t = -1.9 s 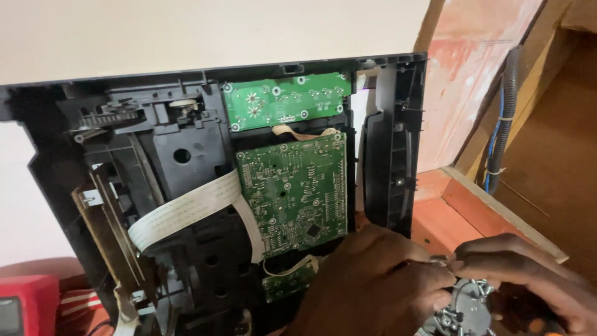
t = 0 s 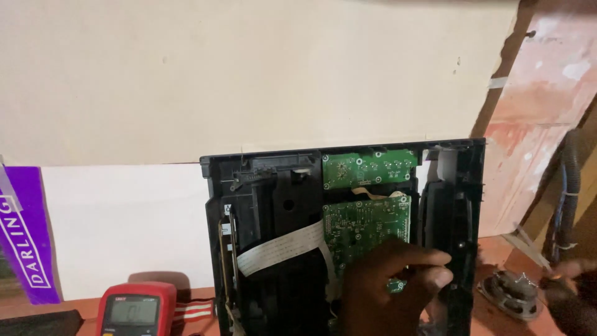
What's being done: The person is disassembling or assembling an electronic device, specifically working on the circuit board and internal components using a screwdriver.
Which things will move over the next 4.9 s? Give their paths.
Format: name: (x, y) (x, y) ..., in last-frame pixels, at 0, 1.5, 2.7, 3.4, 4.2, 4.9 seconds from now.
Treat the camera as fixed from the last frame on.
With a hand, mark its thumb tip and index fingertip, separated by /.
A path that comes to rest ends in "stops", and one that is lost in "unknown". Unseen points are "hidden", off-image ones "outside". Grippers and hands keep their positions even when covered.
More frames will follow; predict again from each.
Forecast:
orange and black screwdriver: hidden hidden (456, 191) (445, 183) (447, 158) (436, 161)
left hand: (439, 269)/(446, 260) (425, 245)/(426, 248) (396, 227)/(361, 188) (393, 226)/(360, 187) (387, 227)/(362, 188) (389, 235)/(363, 190)

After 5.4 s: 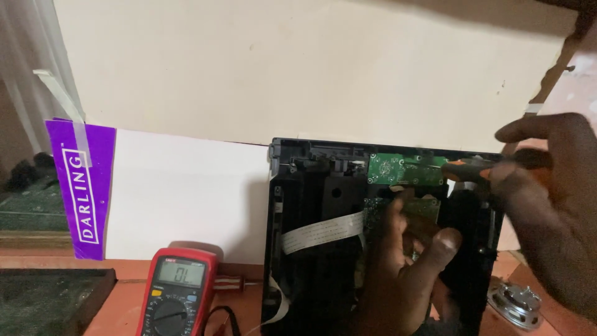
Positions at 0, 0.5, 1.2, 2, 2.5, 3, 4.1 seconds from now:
orange and black screwdriver: (485, 172) (483, 170) (474, 170) (481, 169) (473, 162) (465, 173) (556, 295)
left hand: (448, 230)/(410, 193) (454, 238)/(422, 198) (449, 234)/(416, 192) (442, 243)/(414, 196) (441, 235)/(411, 192) (440, 233)/(405, 193) (515, 308)/(493, 272)
right hand: (502, 159)/(502, 145) (513, 156)/(528, 134) (496, 156)/(514, 135) (499, 173)/(513, 133) (497, 159)/(516, 125) (481, 157)/(489, 156) (501, 289)/(528, 287)

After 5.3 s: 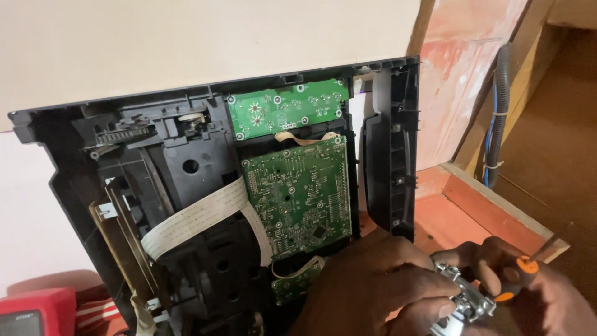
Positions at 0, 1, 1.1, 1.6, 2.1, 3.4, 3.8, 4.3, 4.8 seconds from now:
orange and black screwdriver: (518, 273) (513, 274) (515, 274) (527, 248) (474, 218) (437, 243) (443, 244) (450, 172) (453, 182)
small metal speaker with screws on its magnet: (462, 301) (455, 306) (455, 306) (463, 262) (452, 230) (440, 224) stops
small silver screw: hidden hidden hidden (428, 275) (419, 260) hidden hidden (349, 128) (352, 138)
left hand: (442, 299)/(454, 293) (421, 272)/(427, 278) (425, 275)/(420, 285) (417, 271)/(436, 270) (414, 255)/(424, 256) (350, 195)/(361, 204) (361, 200)/(372, 197) (353, 194)/(347, 164) (329, 183)/(332, 163)
right hand: (508, 274)/(497, 296) (502, 268)/(489, 291) (498, 272)/(489, 289) (458, 286)/(495, 270) (431, 231)/(447, 208) (432, 256)/(419, 226) (446, 261)/(445, 233) (440, 180)/(465, 161) (442, 201)/(454, 183)

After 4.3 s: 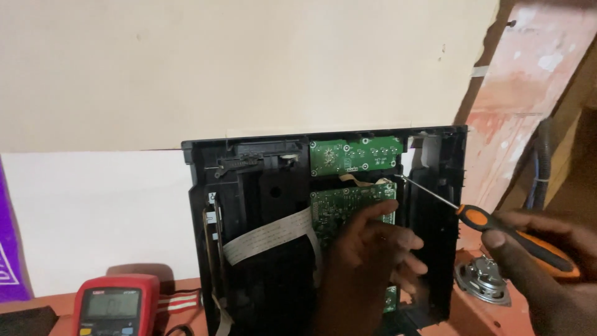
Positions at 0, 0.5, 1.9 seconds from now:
orange and black screwdriver: (494, 228) (495, 238) (480, 204)
left hand: (407, 234)/(398, 208) (386, 222)/(386, 206) (388, 217)/(397, 221)
right hand: (485, 234)/(509, 220) (484, 254)/(496, 239) (471, 210)/(482, 198)

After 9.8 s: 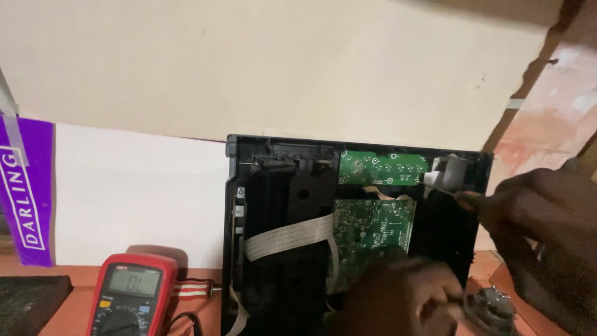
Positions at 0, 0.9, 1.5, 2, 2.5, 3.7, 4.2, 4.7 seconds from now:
orange and black screwdriver: (466, 200) (511, 216) (508, 214) (521, 223) outside outside outside outside
small metal speaker with screws on its magnet: (490, 310) (490, 310) (490, 310) (490, 310) (490, 310) (549, 324) outside outside
left hand: (448, 290)/(446, 283) (403, 193)/(422, 197) (415, 195)/(423, 200) (427, 195)/(424, 202) (457, 203)/(448, 202) (547, 324)/(543, 326) outside outside/(590, 325)
right hand: (486, 214)/(499, 236) (509, 228)/(519, 198) (490, 226)/(546, 193) (509, 239)/(517, 218) outside (530, 335)/outside outside outside

